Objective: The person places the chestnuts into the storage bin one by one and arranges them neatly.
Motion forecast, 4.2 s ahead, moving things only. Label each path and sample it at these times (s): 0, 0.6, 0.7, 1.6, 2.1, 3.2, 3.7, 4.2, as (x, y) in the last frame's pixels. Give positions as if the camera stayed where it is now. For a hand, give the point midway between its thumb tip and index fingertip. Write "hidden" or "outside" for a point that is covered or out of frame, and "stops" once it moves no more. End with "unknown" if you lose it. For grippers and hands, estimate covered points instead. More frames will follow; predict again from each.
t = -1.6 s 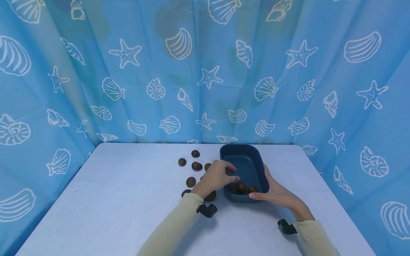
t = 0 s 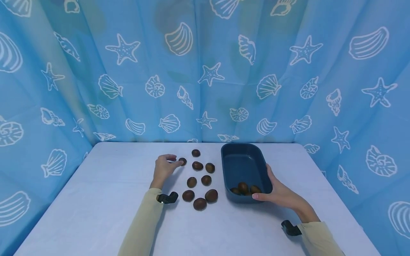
brown chestnut: (183, 161) (182, 162) (182, 162) (179, 159) (187, 154) (217, 162) (231, 169) (235, 175)
left hand: (184, 158) (186, 160) (186, 160) (184, 158) (191, 153) (220, 161) (234, 168) (238, 174)

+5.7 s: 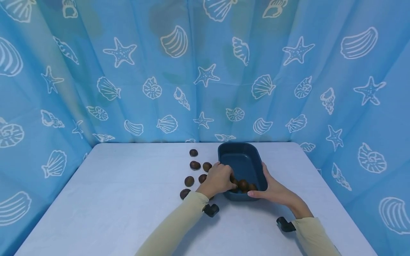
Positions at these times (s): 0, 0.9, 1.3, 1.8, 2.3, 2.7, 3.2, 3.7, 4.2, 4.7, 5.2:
brown chestnut: (185, 193) (185, 193) (185, 193) (185, 193) (186, 195) (186, 194) (186, 193) (186, 191) (192, 175) (204, 167) (215, 162)
left hand: (236, 181) (198, 158) (189, 174) (188, 189) (189, 193) (189, 192) (191, 191) (191, 189) (197, 174) (207, 166) (218, 161)

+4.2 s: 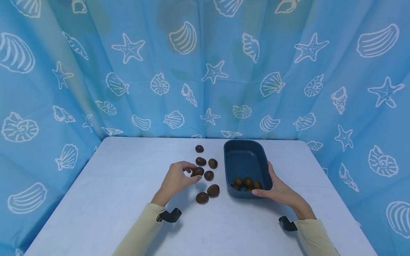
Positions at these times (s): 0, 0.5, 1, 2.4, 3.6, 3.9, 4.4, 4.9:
brown chestnut: (198, 172) (210, 164) (221, 160) (240, 171) (242, 175) stops
left hand: (202, 170) (213, 164) (224, 159) (243, 170) (243, 166) (222, 155) (195, 163) (198, 172)

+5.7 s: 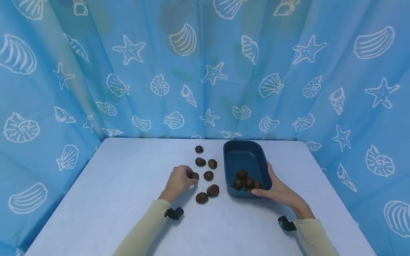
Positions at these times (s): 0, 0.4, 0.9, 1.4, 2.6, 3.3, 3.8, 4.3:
brown chestnut: (194, 177) (194, 175) (199, 170) (210, 164) (233, 165) (237, 172) (235, 173) (237, 176)
left hand: (199, 175) (199, 174) (204, 169) (214, 163) (237, 164) (240, 170) (240, 173) (240, 174)

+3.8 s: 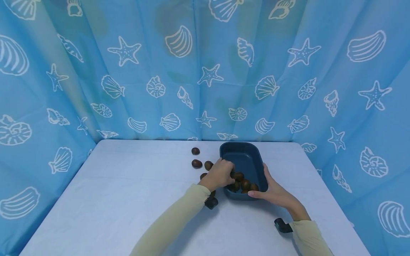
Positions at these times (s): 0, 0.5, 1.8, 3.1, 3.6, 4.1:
left hand: (237, 174) (236, 176) (202, 152) (197, 156) (200, 160) (201, 162)

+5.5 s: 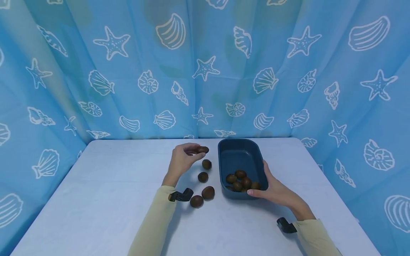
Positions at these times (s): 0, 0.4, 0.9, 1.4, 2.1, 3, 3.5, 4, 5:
brown chestnut: (203, 150) (211, 144) (227, 143) (234, 152) (237, 165) stops
left hand: (206, 149) (213, 143) (230, 142) (238, 151) (240, 162) (238, 154) (215, 145) (196, 157) (197, 195)

